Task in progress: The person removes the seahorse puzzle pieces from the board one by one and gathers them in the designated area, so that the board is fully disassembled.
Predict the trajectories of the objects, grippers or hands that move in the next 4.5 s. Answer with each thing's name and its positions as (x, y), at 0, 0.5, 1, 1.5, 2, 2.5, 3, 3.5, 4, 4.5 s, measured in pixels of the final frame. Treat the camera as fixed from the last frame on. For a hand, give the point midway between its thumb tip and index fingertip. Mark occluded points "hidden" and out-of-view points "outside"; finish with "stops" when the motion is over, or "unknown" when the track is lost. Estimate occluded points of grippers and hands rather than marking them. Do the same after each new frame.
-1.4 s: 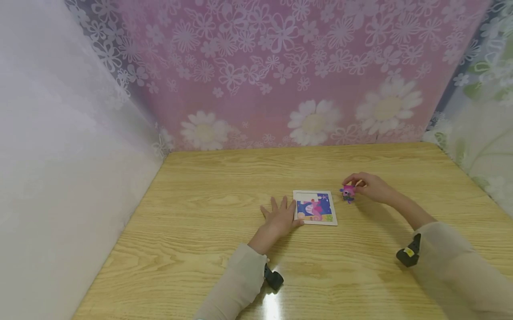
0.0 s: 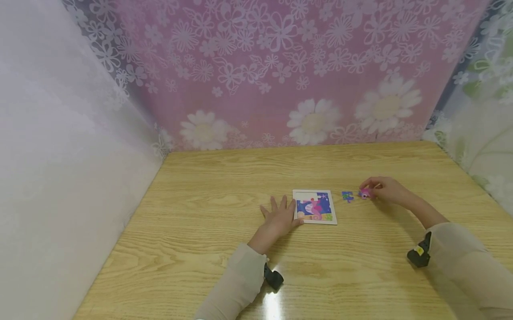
right hand: (370, 189) (370, 191) (370, 192) (370, 193) (369, 196) (370, 196) (370, 195) (368, 185) (349, 186) (335, 193)

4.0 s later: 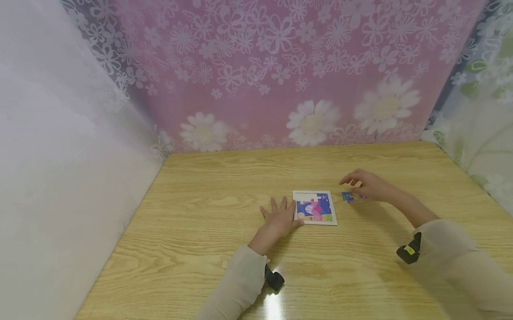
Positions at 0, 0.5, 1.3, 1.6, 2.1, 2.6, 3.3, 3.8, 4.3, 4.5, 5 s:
dark blue corner puzzle piece: (323, 196) (323, 196) (323, 196) (323, 196) (323, 198) (324, 197) (323, 196) (323, 194) (326, 193) (331, 191) (346, 188)
right hand: (349, 187) (335, 194) (326, 201) (325, 201) (326, 201) (326, 200) (326, 196) (328, 193) (331, 190) (335, 187) (350, 184)

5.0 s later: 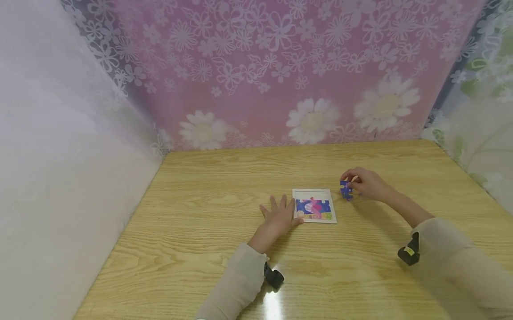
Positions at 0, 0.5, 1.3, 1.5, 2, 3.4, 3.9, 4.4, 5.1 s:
dark blue corner puzzle piece: (345, 187) (359, 186) (379, 187) (382, 187) (387, 191) stops
right hand: (349, 183) (363, 181) (382, 182) (385, 182) (389, 185) (389, 188) (389, 189) (389, 188) (382, 181)

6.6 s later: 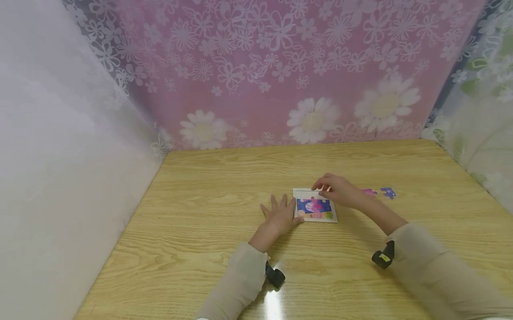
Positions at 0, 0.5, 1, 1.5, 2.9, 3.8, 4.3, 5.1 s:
right hand: (321, 191) (310, 195) (309, 197) (308, 201) (308, 202) (309, 202) (308, 200) (311, 197)

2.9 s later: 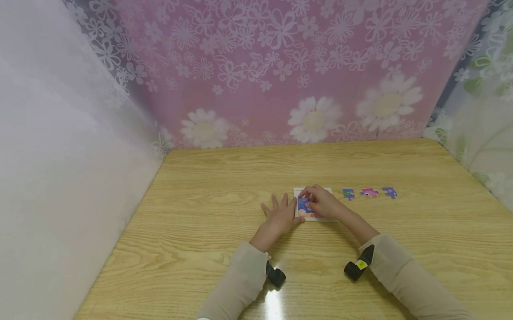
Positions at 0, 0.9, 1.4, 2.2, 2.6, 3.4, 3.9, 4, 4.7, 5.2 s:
blue puzzle piece with pale fin: (304, 204) (304, 203) (304, 203) (305, 200) (306, 201) (311, 196) (329, 194) (333, 195) (355, 205) (355, 211)
right hand: (309, 201) (310, 201) (309, 200) (312, 196) (311, 196) (317, 193) (334, 191) (338, 191) (359, 202) (359, 207)

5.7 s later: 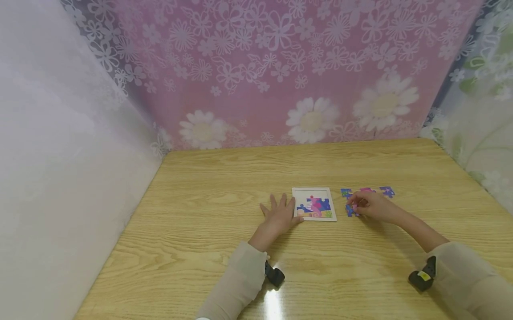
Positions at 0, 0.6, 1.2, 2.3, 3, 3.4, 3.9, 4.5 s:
right hand: (355, 207) (354, 206) (354, 207) (352, 206) (324, 196) (319, 197) stops

